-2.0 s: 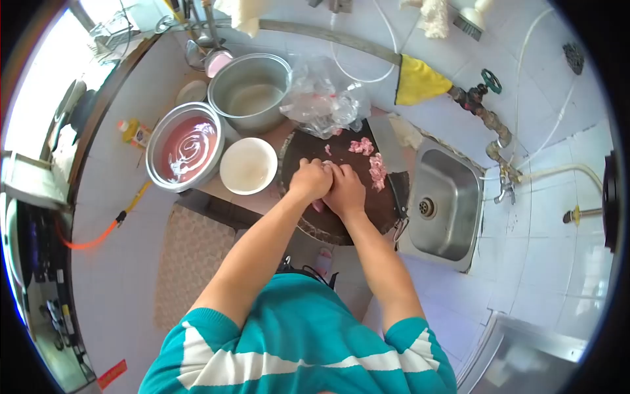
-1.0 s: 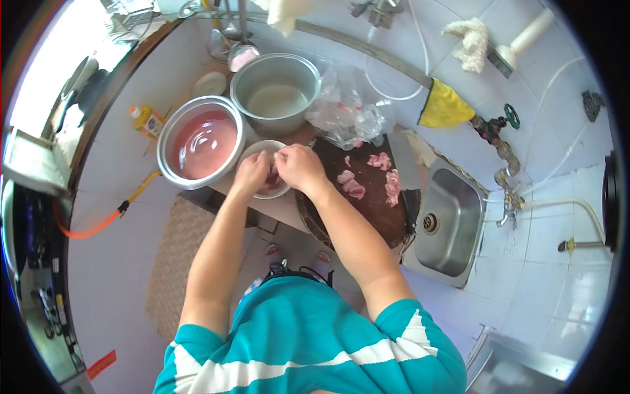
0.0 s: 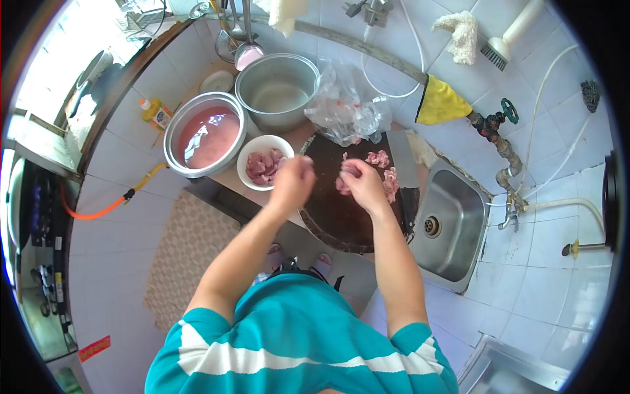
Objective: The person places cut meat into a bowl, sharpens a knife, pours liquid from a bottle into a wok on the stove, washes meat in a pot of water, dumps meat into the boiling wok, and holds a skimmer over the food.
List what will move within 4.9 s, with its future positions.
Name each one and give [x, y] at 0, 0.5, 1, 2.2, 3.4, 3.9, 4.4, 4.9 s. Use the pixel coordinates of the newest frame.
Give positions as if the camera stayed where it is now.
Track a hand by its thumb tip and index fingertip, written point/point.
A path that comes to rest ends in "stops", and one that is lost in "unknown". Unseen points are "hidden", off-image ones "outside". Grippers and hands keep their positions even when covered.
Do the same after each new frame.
wire skimmer with black handle: [226, 44] [226, 44] [226, 44] [263, 61] [474, 240] [486, 232] [487, 247] [463, 227]
left hand: [309, 168]/[307, 162] [210, 203]/[213, 207] [171, 253]/[173, 255] [179, 283]/[183, 285] [526, 227]/[520, 232] [468, 218]/[462, 209] [487, 244]/[484, 234] [471, 232]/[472, 229]
right hand: [343, 172]/[341, 167] [317, 137]/[322, 141] [207, 31]/[215, 31] [347, 22]/[331, 12] [518, 239]/[513, 247] [539, 247]/[530, 255] [522, 254]/[518, 258] [532, 228]/[533, 228]

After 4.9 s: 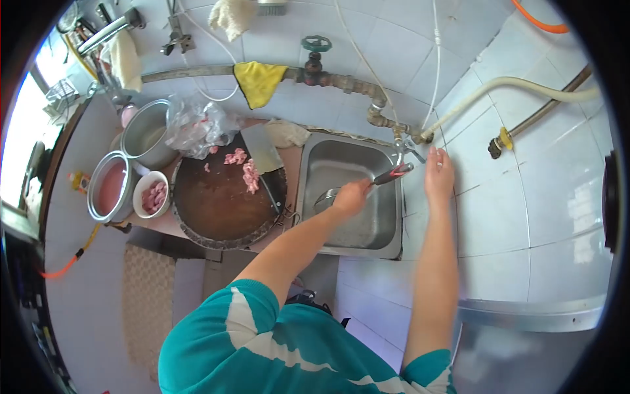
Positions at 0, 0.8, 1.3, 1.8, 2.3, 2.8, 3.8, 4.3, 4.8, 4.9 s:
wire skimmer with black handle: [364, 188] [362, 204] [200, 193] [192, 200] stops
cleaver: [264, 160] [264, 160] [264, 160] [264, 160] [264, 160] [264, 160] [332, 214] [325, 179] [234, 162] [217, 160]
clear plastic meat bag: [212, 130] [212, 130] [212, 130] [212, 130] [220, 120] [218, 98] [234, 112] [177, 93] [141, 115] [132, 121]
crumpled clear plastic bag: [185, 120] [185, 120] [185, 120] [185, 120] [185, 120] [184, 116] [163, 126] stops
bony meat chunks: hidden hidden hidden hidden hidden [264, 131] [250, 157] [206, 126] [179, 157] [174, 154]
left hand: [367, 189]/[367, 186] [372, 211]/[379, 203] [199, 230]/[196, 210] [123, 280]/[121, 275] [163, 170]/[166, 163] [207, 136]/[203, 122] [225, 103]/[230, 104] [165, 88]/[173, 88] [122, 109]/[128, 108] [114, 112]/[122, 110]
right hand: [433, 149]/[440, 150] [420, 247]/[421, 236] [251, 227]/[254, 211] [219, 187]/[227, 174] [239, 103]/[238, 103] [233, 64]/[231, 64] [327, 233]/[344, 232] [325, 214]/[333, 205] [247, 189]/[251, 172] [202, 177]/[208, 151]

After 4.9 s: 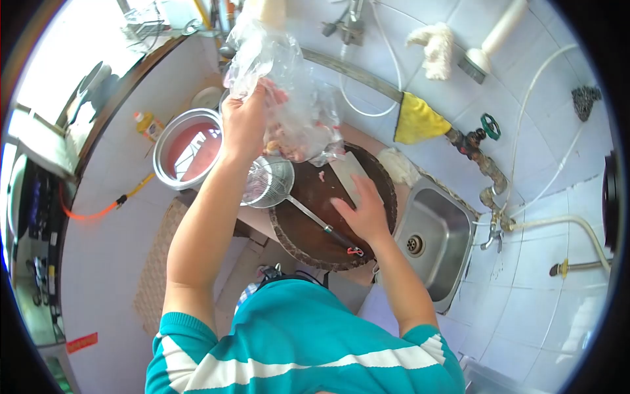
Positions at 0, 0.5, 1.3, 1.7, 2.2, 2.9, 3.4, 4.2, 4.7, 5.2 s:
clear plastic meat bag: [281, 103] [190, 122] [181, 134] [156, 117] [170, 90] [273, 106] hidden hidden hidden hidden
bony meat chunks: [285, 144] [231, 142] [208, 159] [186, 155] [192, 150] stops
left hand: [262, 82]/[273, 84] [163, 122]/[172, 117] [170, 147]/[181, 146] [151, 147]/[163, 149] [156, 116]/[162, 118] [176, 128]/[183, 123] [156, 310]/[159, 308] [145, 345]/[146, 342] unknown
right hand: [337, 200]/[352, 175] [220, 135]/[220, 134] [156, 106]/[171, 111] [139, 80]/[155, 82] [154, 62]/[171, 65] [292, 112]/[296, 99] [348, 126]/[355, 127] [99, 189]/[104, 187] [49, 270]/[51, 271] [38, 283]/[41, 279]

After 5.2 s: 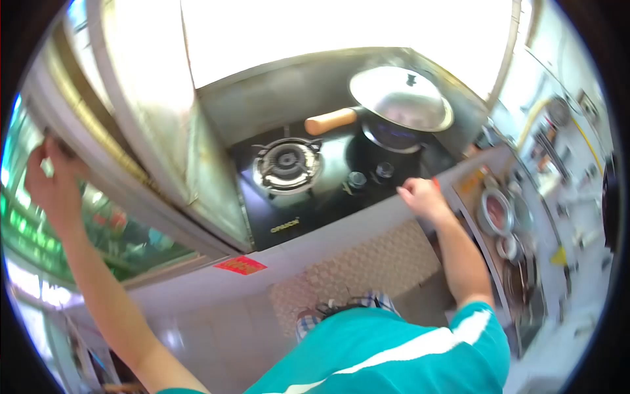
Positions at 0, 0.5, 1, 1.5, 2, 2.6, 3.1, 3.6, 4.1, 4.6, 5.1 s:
metal wok lid: [401, 98] [401, 98] [401, 98] [400, 99] [358, 15] [278, 104] [277, 124] [263, 118] stops
clear bottle with red label: hidden hidden hidden hidden [83, 142] [83, 142] [83, 142] [83, 142] [83, 142] [92, 145] [58, 167]
red bottle cap: hidden hidden hidden hidden [68, 116] [68, 116] [68, 116] [68, 116] [68, 116] [50, 130] [33, 146]
green glass sliding cabinet door: [89, 212] [45, 213] [62, 251] [53, 265] [27, 255] stops
left hand: [52, 139]/[46, 144] [46, 161]/[39, 162] [26, 219]/[23, 218] [56, 295]/[55, 293] [159, 313]/[162, 311] [145, 255]/[148, 253] [101, 236]/[101, 228] [112, 232]/[114, 227] [67, 195]/[66, 192] [80, 113]/[68, 116] [38, 149]/[32, 141]
right hand: [400, 190]/[407, 192] [380, 170]/[380, 165] [454, 102]/[455, 105] [404, 74]/[416, 73] [384, 8]/[377, 15] [282, 113]/[280, 112] [311, 150]/[303, 149] [342, 182]/[325, 186] [390, 203]/[377, 209] [397, 208]/[382, 216] [409, 222]/[397, 228]

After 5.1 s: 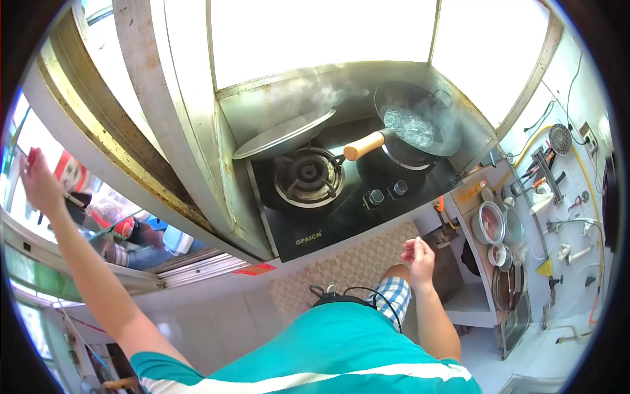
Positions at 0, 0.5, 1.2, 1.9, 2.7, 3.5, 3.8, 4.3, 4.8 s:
clear bottle with red label: [65, 175] [205, 320] [452, 190] [457, 197] [447, 195] [456, 161] [458, 141] [459, 132] [442, 158]
red bottle cap: [34, 155] [123, 317] [396, 205] [456, 169] hidden [408, 161] [376, 230] [376, 226] [402, 209]
left hand: [39, 156]/[32, 147] [109, 344]/[69, 274] [466, 156]/[451, 168] [469, 174]/[447, 170] [447, 160]/[434, 168] [412, 166]/[401, 162] [379, 233]/[370, 232] [380, 228]/[371, 227] [416, 207]/[400, 209]
right hand: [420, 238]/[409, 243] [388, 252]/[377, 224] [466, 204]/[469, 158] [460, 211]/[471, 166] [458, 205]/[463, 161] [467, 169]/[474, 135] [465, 146]/[469, 118] [461, 133]/[466, 110] [445, 176]/[438, 136]

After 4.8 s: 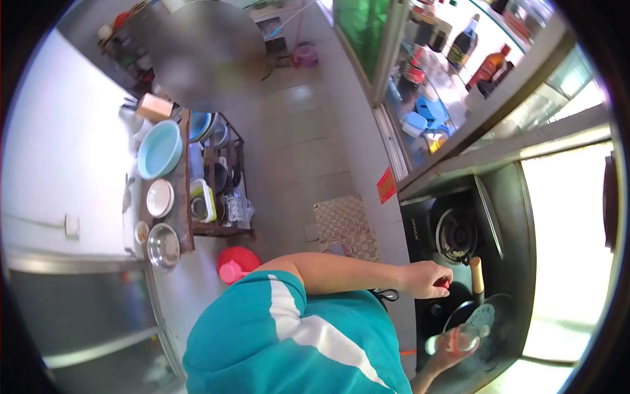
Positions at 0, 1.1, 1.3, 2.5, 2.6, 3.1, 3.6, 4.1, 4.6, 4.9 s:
clear bottle with red label: [456, 341] [415, 229] [420, 227] [402, 198] [391, 172] hidden hidden hidden hidden hidden
red bottle cap: [446, 284] [416, 209] [421, 207] [398, 180] [386, 151] hidden hidden hidden hidden hidden
left hand: [446, 293]/[445, 283] [417, 219]/[412, 213] [425, 210]/[420, 201] [404, 217]/[411, 189] [395, 190]/[398, 170] [422, 142]/[418, 124] [417, 174]/[416, 160] [454, 263]/[458, 249] [436, 327]/[441, 317] [425, 331]/[429, 323]
right hand: [447, 334]/[475, 334] [400, 245]/[431, 227] [401, 242]/[431, 223] [389, 214]/[423, 193] [393, 216]/[420, 196] [382, 333]/[382, 332] [336, 370]/[330, 370] [320, 389]/[316, 387] outside outside

